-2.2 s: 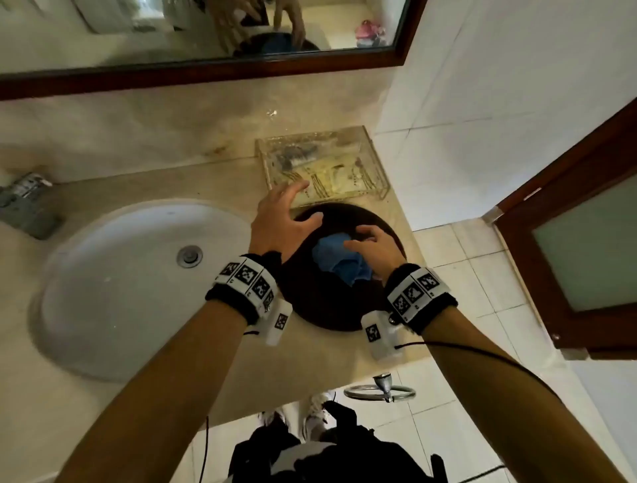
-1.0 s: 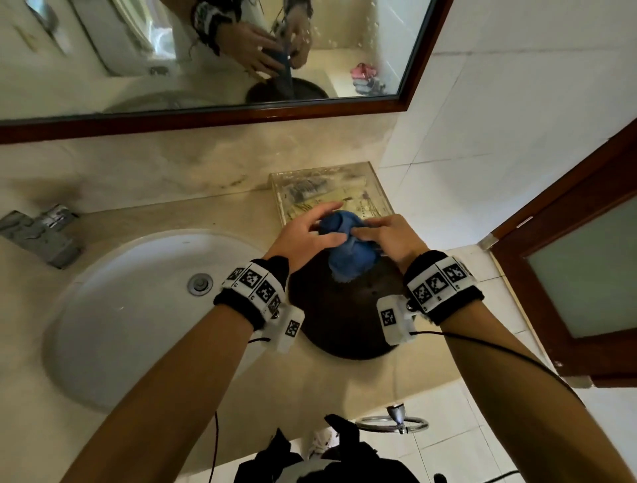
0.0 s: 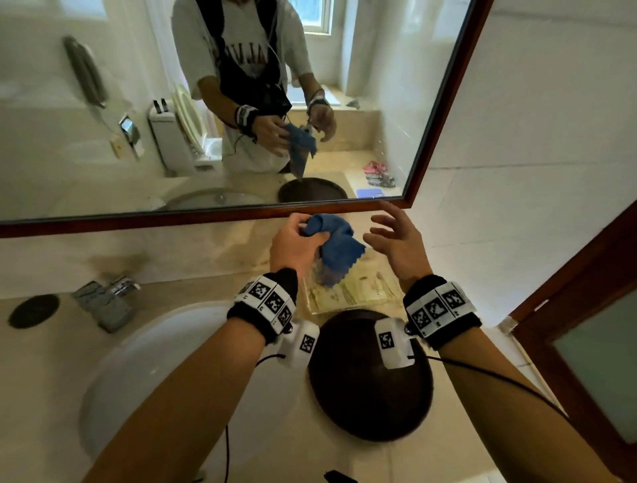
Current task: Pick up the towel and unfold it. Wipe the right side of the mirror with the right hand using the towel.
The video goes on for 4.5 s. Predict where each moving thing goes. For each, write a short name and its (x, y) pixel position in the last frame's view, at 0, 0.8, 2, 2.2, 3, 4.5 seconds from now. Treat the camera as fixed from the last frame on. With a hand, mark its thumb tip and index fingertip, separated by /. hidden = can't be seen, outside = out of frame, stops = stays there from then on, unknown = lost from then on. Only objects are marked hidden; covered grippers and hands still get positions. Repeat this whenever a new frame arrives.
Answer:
blue towel: (335, 246) (325, 209) (415, 111) (429, 90) outside outside
left hand: (328, 233)/(318, 221) (315, 186)/(310, 177) (408, 80)/(409, 66) (426, 35)/(424, 33) outside outside
right hand: (365, 236)/(376, 205) (323, 208)/(328, 180) (417, 108)/(421, 62) (432, 78)/(434, 40) outside outside

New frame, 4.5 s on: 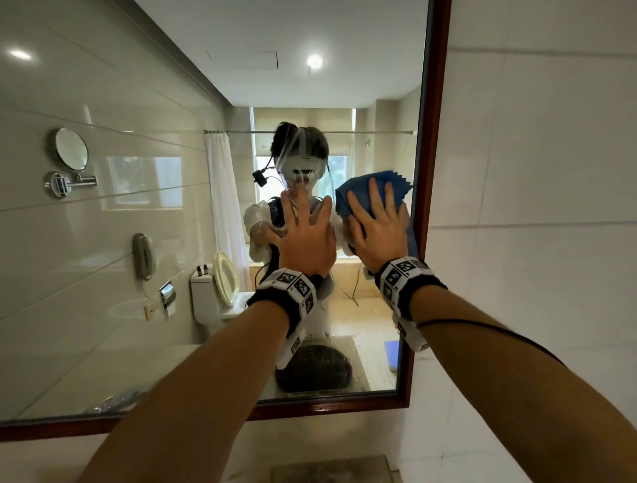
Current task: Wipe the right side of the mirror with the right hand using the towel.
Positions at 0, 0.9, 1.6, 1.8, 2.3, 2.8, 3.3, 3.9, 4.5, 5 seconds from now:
blue towel: (374, 198) (384, 192) (368, 296) (369, 251) (342, 274) (354, 277) (381, 284) (369, 277) (336, 282) (338, 354)
left hand: (331, 225)/(326, 196) (331, 235)/(327, 198) (332, 250)/(330, 219) (328, 251)/(329, 220) (312, 268)/(306, 238) (313, 277)/(310, 245) (317, 286)/(317, 257) (310, 299)/(298, 259) (300, 312)/(289, 272) (296, 317)/(294, 278)
right hand: (351, 219)/(351, 194) (363, 207)/(365, 178) (341, 318)/(350, 290) (343, 274)/(349, 245) (321, 303)/(318, 276) (333, 303)/(338, 273) (347, 305)/(367, 276) (341, 298)/(352, 270) (319, 306)/(309, 284) (332, 379)/(305, 358)

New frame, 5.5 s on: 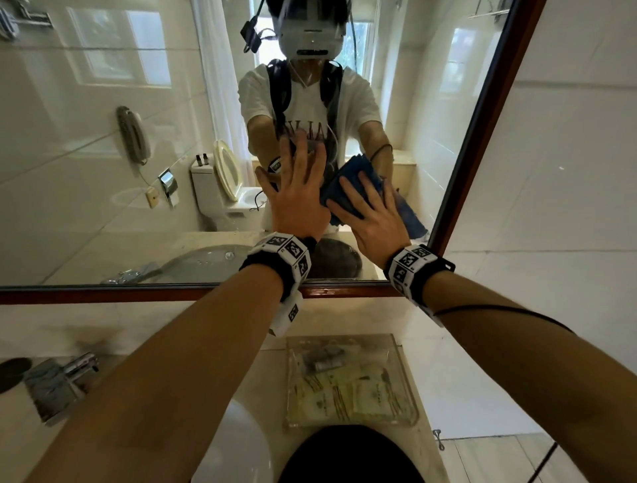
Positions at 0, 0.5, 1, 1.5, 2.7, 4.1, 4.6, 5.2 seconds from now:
blue towel: (365, 192) (361, 269) (377, 196) (372, 277) (390, 270) (395, 268) (364, 259) (289, 241)
left hand: (327, 188)/(318, 148) (320, 205)/(326, 160) (328, 229)/(335, 174) (324, 246)/(340, 191) (342, 250)/(347, 198) (336, 255)/(349, 202) (265, 255)/(287, 196) (205, 248)/(216, 184)
right hand: (354, 219)/(332, 196) (358, 295)/(333, 269) (370, 224)/(358, 192) (353, 304)/(355, 276) (355, 282)/(382, 262) (354, 278)/(393, 262) (330, 286)/(368, 250) (256, 279)/(290, 227)

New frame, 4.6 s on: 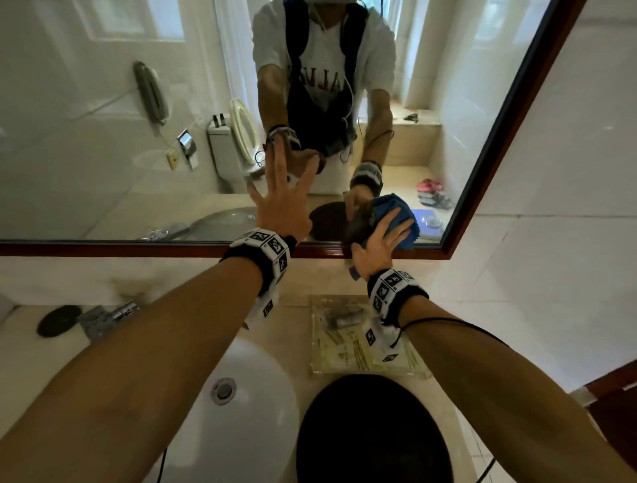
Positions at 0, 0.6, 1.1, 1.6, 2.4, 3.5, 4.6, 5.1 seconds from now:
blue towel: (389, 222) (316, 202) (285, 197) (330, 186) (266, 193) (302, 173) (338, 208) (283, 223)
left hand: (292, 215)/(316, 155) (235, 207)/(245, 142) (234, 211)/(231, 146) (234, 215)/(236, 150) (196, 204)/(199, 142) (202, 214)/(203, 155) (207, 216)/(203, 155) (199, 218)/(206, 161)
right hand: (354, 248)/(394, 212) (283, 239)/(317, 188) (257, 235)/(284, 184) (297, 218)/(334, 173) (244, 203)/(258, 178) (285, 179)/(304, 151) (326, 207)/(356, 192) (264, 214)/(296, 208)

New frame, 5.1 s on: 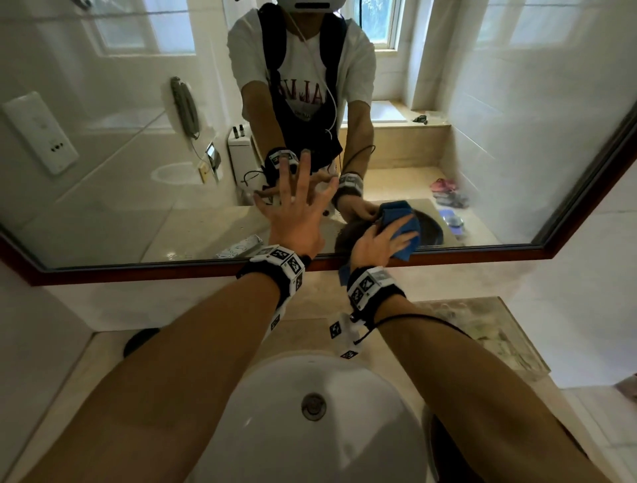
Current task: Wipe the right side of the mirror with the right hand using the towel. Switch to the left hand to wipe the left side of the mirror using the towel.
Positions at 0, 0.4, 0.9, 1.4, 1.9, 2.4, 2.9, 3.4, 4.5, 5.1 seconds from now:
blue towel: (394, 232) (392, 227) (431, 227) (323, 224) (376, 218) (384, 210) (329, 212) (422, 211) (337, 256) (304, 270)
left hand: (315, 232)/(332, 174) (315, 234)/(333, 177) (310, 235)/(333, 176) (265, 224)/(278, 168) (264, 232)/(280, 171) (264, 231)/(279, 172) (270, 234)/(280, 172) (276, 235)/(282, 178) (283, 238)/(284, 180) (290, 239)/(289, 232)
right hand: (374, 224)/(406, 216) (377, 218)/(404, 209) (422, 216)/(449, 212) (292, 220)/(321, 207) (361, 207)/(391, 203) (366, 195)/(397, 190) (306, 222)/(322, 198) (408, 204)/(436, 194) (350, 257)/(349, 236) (312, 259)/(298, 238)

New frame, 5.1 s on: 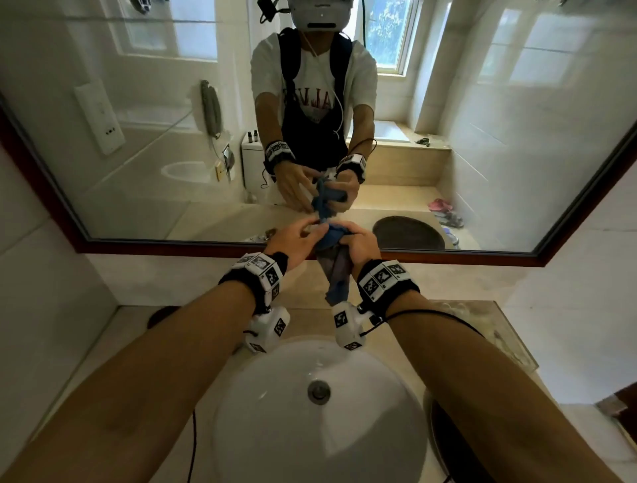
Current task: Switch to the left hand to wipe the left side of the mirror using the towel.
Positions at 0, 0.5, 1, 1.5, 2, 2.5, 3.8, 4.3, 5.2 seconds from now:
blue towel: (333, 254) (317, 260) (335, 247) (371, 190) (357, 186) (345, 237) (315, 242) (302, 179) (280, 198)
left hand: (326, 224)/(322, 220) (303, 241)/(301, 235) (334, 237)/(331, 229) (366, 197)/(367, 184) (347, 192)/(349, 186) (338, 251)/(342, 249) (306, 258)/(311, 256) (295, 188)/(297, 189) (273, 216)/(277, 210)
right hand: (340, 246)/(329, 226) (321, 246)/(322, 247) (346, 235)/(340, 234) (393, 219)/(388, 211) (383, 209)/(405, 162) (372, 210)/(394, 169) (352, 207)/(349, 167) (333, 210)/(342, 168) (321, 221)/(329, 174)

